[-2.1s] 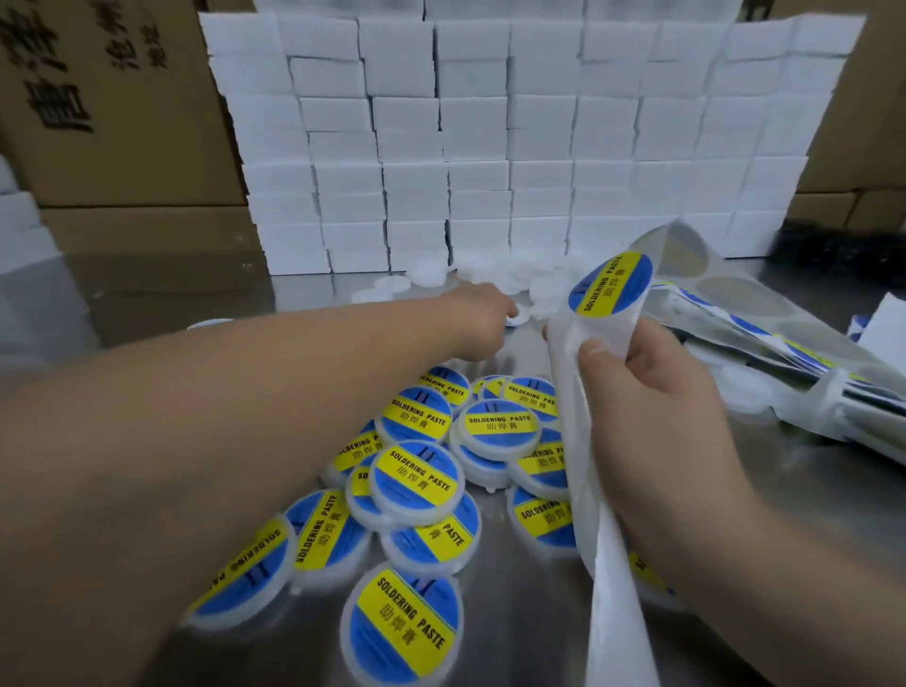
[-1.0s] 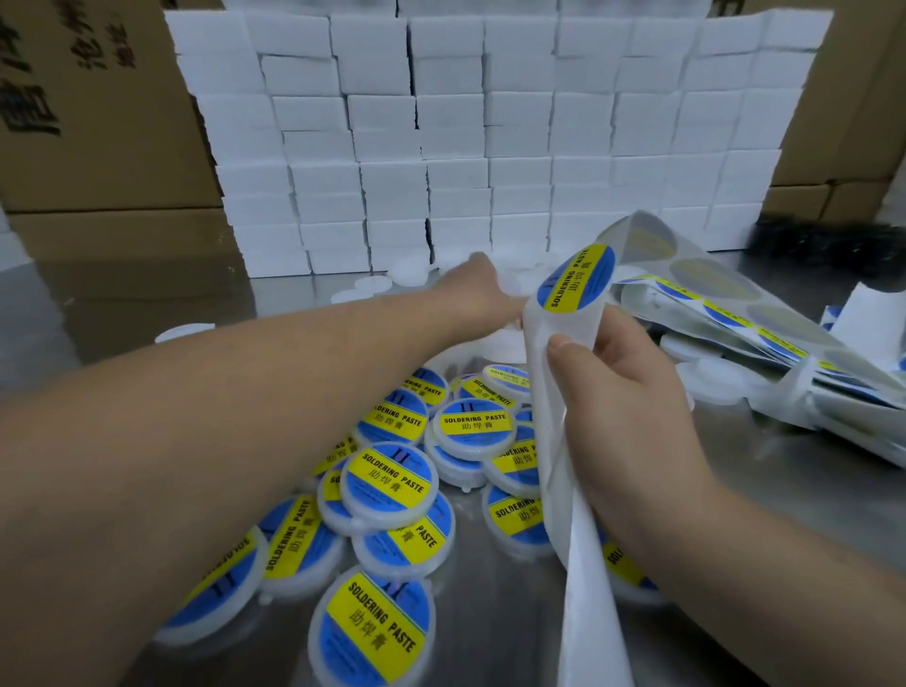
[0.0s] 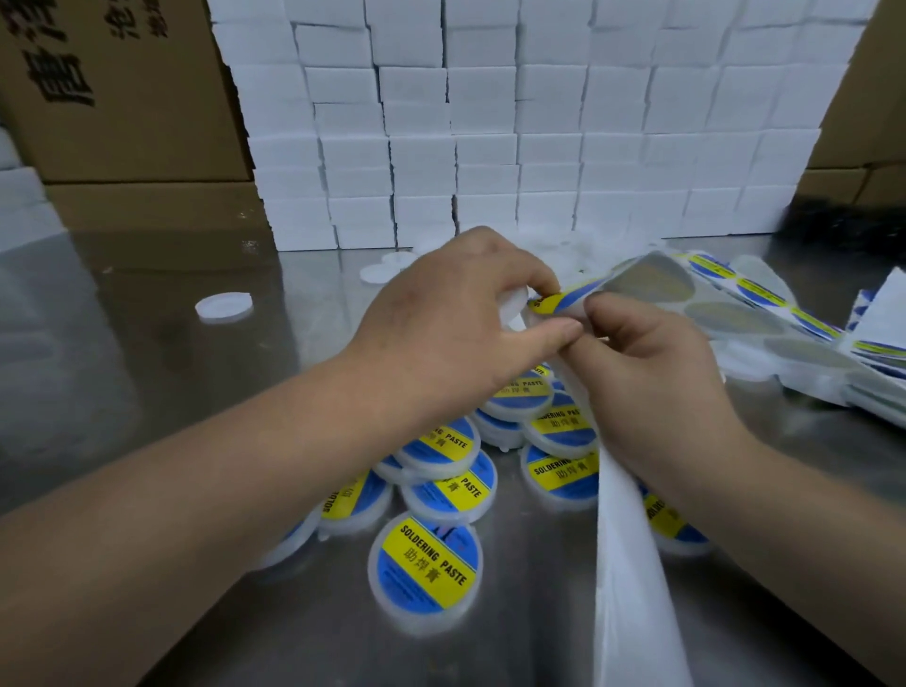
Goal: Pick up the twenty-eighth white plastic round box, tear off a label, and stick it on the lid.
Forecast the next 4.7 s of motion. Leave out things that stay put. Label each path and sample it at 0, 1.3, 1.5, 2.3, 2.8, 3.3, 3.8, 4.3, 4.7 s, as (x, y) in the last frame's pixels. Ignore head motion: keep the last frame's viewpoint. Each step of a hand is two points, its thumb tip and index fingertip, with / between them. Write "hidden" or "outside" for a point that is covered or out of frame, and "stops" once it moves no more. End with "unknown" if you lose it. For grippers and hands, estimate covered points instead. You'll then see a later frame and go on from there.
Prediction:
long white label backing strip: (583, 397) (591, 382) (599, 377) (586, 391) (575, 401) (571, 410) (572, 411) (568, 416) (571, 424)
white plastic round box: (512, 305) (454, 265) (463, 275) (462, 293) (481, 293) (507, 299) (509, 304) (502, 291) (533, 320)
round blue and yellow label: (562, 299) (536, 274) (545, 287) (536, 295) (519, 298) (512, 303) (512, 304) (505, 294) (533, 321)
left hand: (587, 316)/(577, 283) (517, 248)/(500, 235) (527, 274)/(496, 241) (462, 270)/(475, 246) (482, 262)/(521, 231) (522, 263)/(539, 235) (531, 278)/(544, 243) (521, 267)/(539, 228) (544, 278)/(576, 261)
right hand: (550, 329)/(547, 360) (595, 303)/(549, 315) (595, 256)/(556, 306) (562, 288)/(556, 303) (543, 310)/(537, 319) (538, 316)/(529, 330) (538, 314)/(523, 320) (541, 313)/(520, 314) (545, 285)/(539, 336)

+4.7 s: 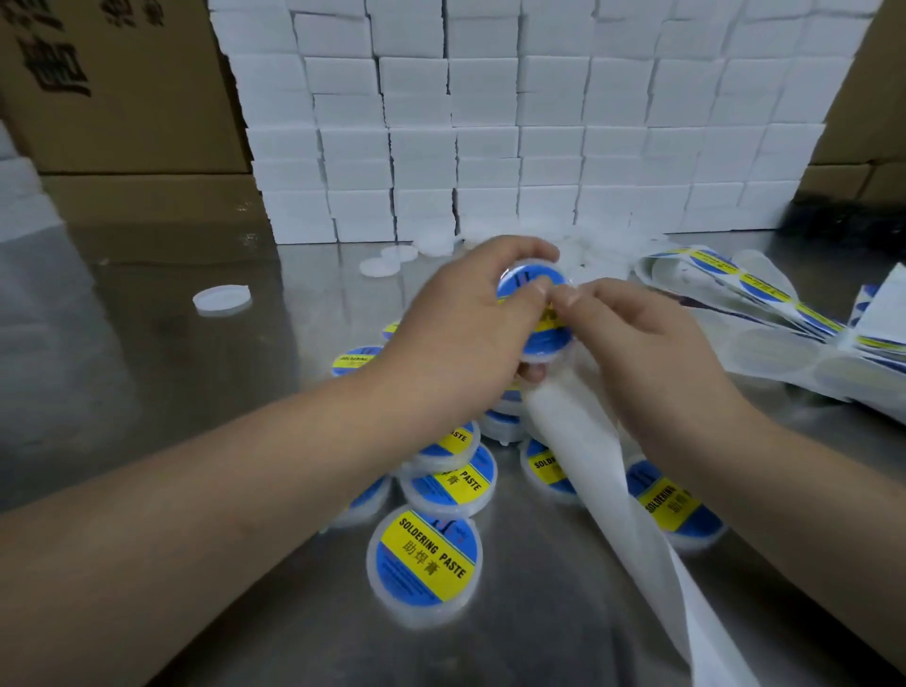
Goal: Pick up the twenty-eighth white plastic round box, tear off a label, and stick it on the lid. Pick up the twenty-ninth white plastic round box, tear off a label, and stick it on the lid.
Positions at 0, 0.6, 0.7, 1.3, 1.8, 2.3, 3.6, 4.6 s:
long white label backing strip: (572, 418) (562, 434) (560, 434) (557, 376) (532, 324) (532, 332) (553, 375) (569, 394)
white plastic round box: (535, 312) (529, 352) (525, 353) (464, 370) (451, 371) stops
round blue and yellow label: (535, 312) (529, 352) (525, 353) (466, 369) (451, 369) stops
white plastic round box: hidden hidden hidden hidden hidden hidden (479, 253) (488, 307)
round blue and yellow label: hidden hidden hidden hidden hidden hidden (574, 289) (540, 311)
left hand: (546, 269)/(579, 252) (543, 259)/(546, 312) (544, 254)/(542, 309) (480, 326)/(480, 292) (532, 261)/(547, 256) (521, 295)/(566, 257) (484, 212)/(489, 218) (536, 292)/(544, 289)
right hand: (547, 277)/(540, 328) (553, 291)/(520, 355) (558, 297)/(518, 357) (565, 350)/(529, 308) (550, 325)/(566, 260) (663, 218)/(638, 242) (563, 350)/(573, 210) (545, 307)/(571, 247)

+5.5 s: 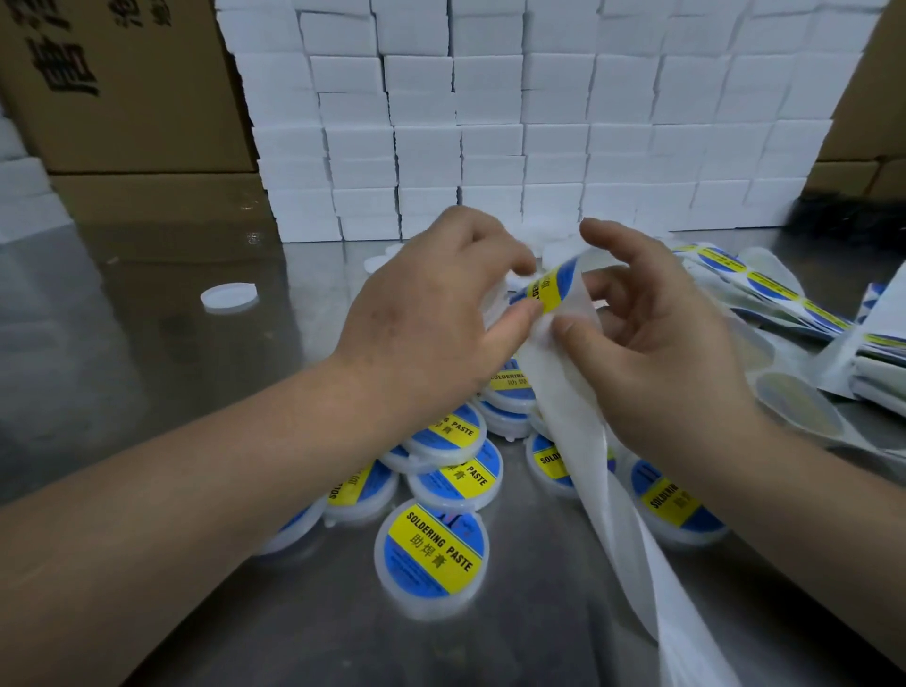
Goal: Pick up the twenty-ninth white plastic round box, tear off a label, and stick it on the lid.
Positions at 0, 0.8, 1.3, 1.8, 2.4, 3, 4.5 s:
long white label backing strip: (555, 375) (568, 329) (581, 338) (600, 361) (601, 355) (572, 392) (575, 396)
white plastic round box: (495, 302) (457, 272) (431, 253) (466, 271) (451, 271) (481, 301) (471, 268)
round blue and yellow label: (546, 289) (470, 226) (520, 237) (552, 270) (582, 259) (512, 299) (472, 267)
left hand: (534, 294)/(531, 264) (440, 209)/(438, 254) (489, 218)/(473, 253) (519, 247)/(487, 249) (492, 257)/(454, 241) (489, 237)/(522, 243) (493, 232)/(484, 207)
right hand: (551, 313)/(568, 219) (591, 310)/(580, 191) (616, 306)/(544, 287) (609, 268)/(556, 313) (598, 257)/(589, 292) (543, 322)/(519, 335) (551, 299)/(536, 343)

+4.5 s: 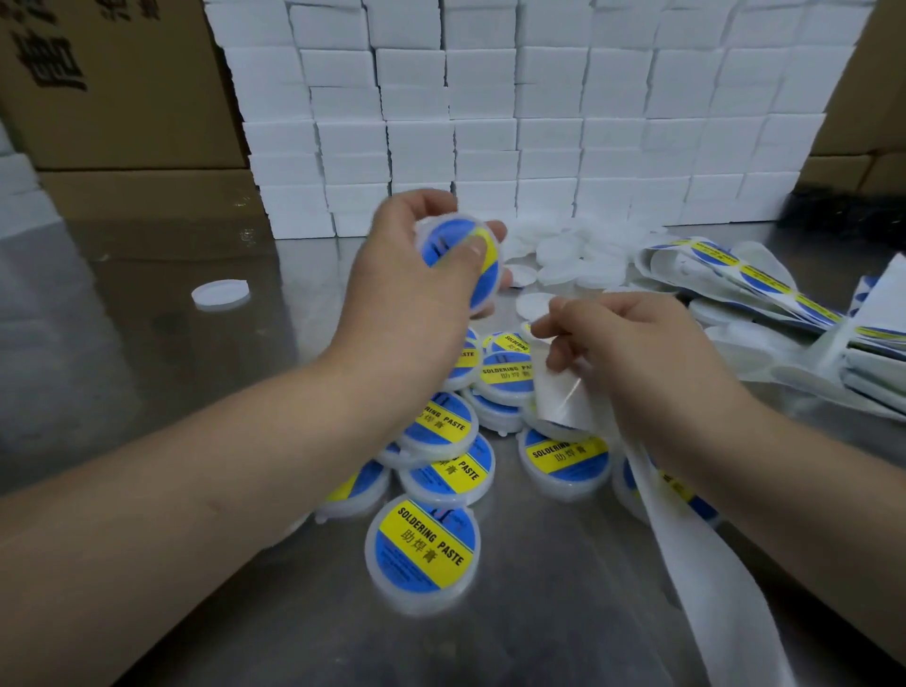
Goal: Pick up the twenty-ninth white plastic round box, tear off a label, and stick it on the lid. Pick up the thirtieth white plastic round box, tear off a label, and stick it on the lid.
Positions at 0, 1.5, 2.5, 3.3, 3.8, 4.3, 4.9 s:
long white label backing strip: (566, 390) (548, 358) (544, 359) (592, 367) (596, 352) (586, 356) (572, 365)
white plastic round box: (462, 262) (463, 365) hidden (501, 372) stops
round blue and yellow label: (463, 261) (464, 362) hidden (501, 368) stops
white plastic round box: hidden hidden hidden hidden hidden (505, 241) (511, 261)
round blue and yellow label: hidden hidden hidden (587, 261) (630, 238) (611, 246) (573, 247)
left hand: (483, 225)/(473, 200) (472, 295)/(476, 252) (535, 276)/(558, 235) (544, 243)/(541, 203) (505, 295)/(528, 290) (511, 221)/(511, 227) (529, 242)/(557, 263)
right hand: (542, 292)/(528, 337) (564, 317)/(551, 256) (588, 241)/(560, 299) (572, 307)/(543, 301) (603, 282)/(582, 253) (589, 290)/(567, 278) (563, 284)/(535, 293)

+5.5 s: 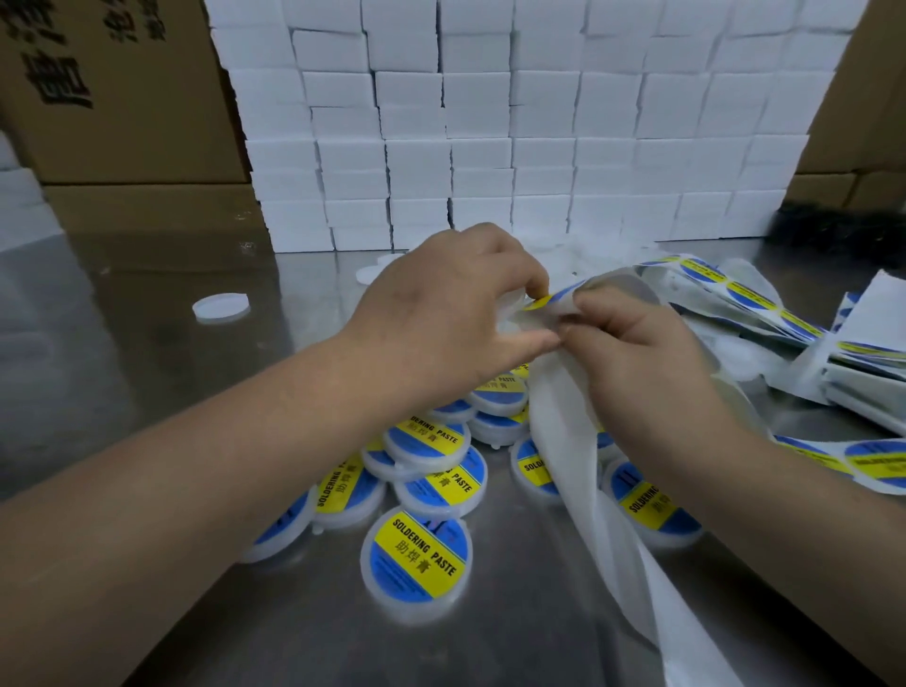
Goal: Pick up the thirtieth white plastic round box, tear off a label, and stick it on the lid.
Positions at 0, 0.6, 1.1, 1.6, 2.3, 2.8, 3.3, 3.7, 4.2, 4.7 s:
long white label backing strip: (561, 390) (571, 383) (575, 401) (589, 424) (590, 446) (590, 448) (590, 449) (606, 437) (582, 454) (578, 418)
white plastic round box: (512, 307) (421, 216) (461, 249) (473, 269) (482, 288) (499, 307) (502, 305) (436, 243) (528, 329) (480, 371)
round blue and yellow label: (552, 297) (476, 224) (535, 257) (548, 288) (507, 308) (503, 307) (504, 309) (439, 245) (528, 331) (482, 370)
left hand: (569, 322)/(551, 282) (463, 199)/(466, 211) (516, 236)/(505, 235) (530, 282)/(503, 231) (491, 240)/(531, 225) (515, 251)/(540, 257) (535, 283)/(549, 257) (457, 205)/(453, 190) (540, 254)/(557, 290) (496, 292)/(487, 319)
right hand: (551, 320)/(535, 339) (545, 306)/(555, 344) (580, 319)/(542, 309) (564, 290)/(550, 315) (530, 315)/(517, 329) (528, 317)/(511, 336) (528, 319)/(511, 340) (557, 295)/(543, 336) (527, 335)/(528, 361) (558, 326)/(542, 297)

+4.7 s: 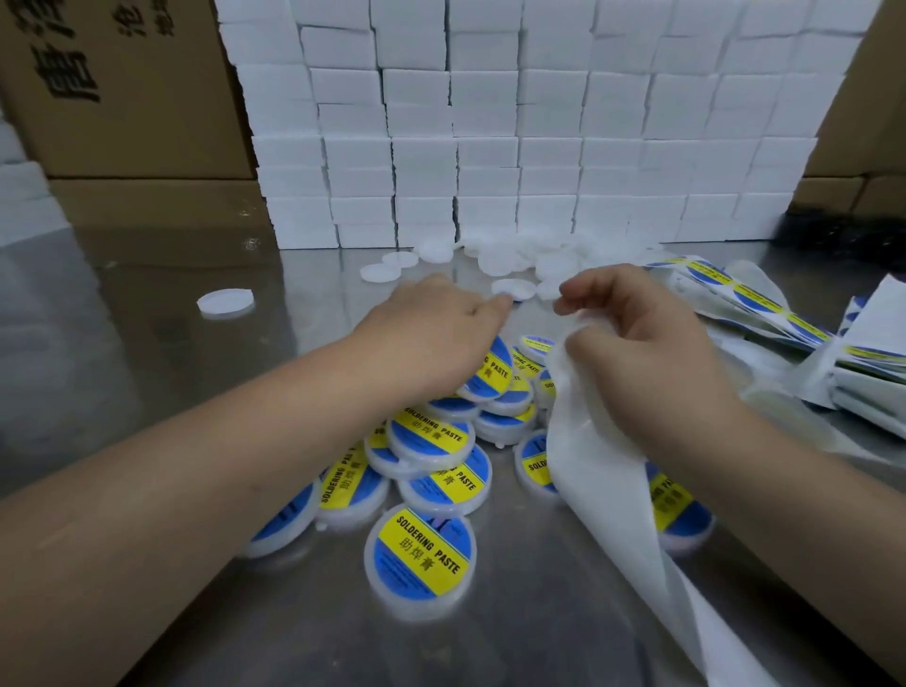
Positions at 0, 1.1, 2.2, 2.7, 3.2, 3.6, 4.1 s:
long white label backing strip: (583, 418) (579, 373) (572, 366) (582, 384) (570, 384) (552, 336) (608, 272)
white plastic round box: (486, 370) (527, 431) stops
round blue and yellow label: (487, 368) (530, 429) stops
white plastic round box: hidden hidden (556, 260) (538, 311) (526, 305) (439, 229) (456, 242)
round blue and yellow label: hidden hidden hidden (575, 289) (562, 291) (499, 242) (523, 256)
left hand: (501, 291)/(492, 318) (500, 287)/(559, 292) (552, 225)/(567, 228) (586, 309)/(575, 298) (582, 309)/(577, 290) (486, 211)/(475, 227) (504, 225)/(486, 234)
right hand: (564, 325)/(549, 296) (589, 318)/(559, 291) (584, 328)/(557, 326) (580, 347)/(542, 323) (556, 322)/(539, 334) (561, 324)/(543, 292) (631, 291)/(598, 177)

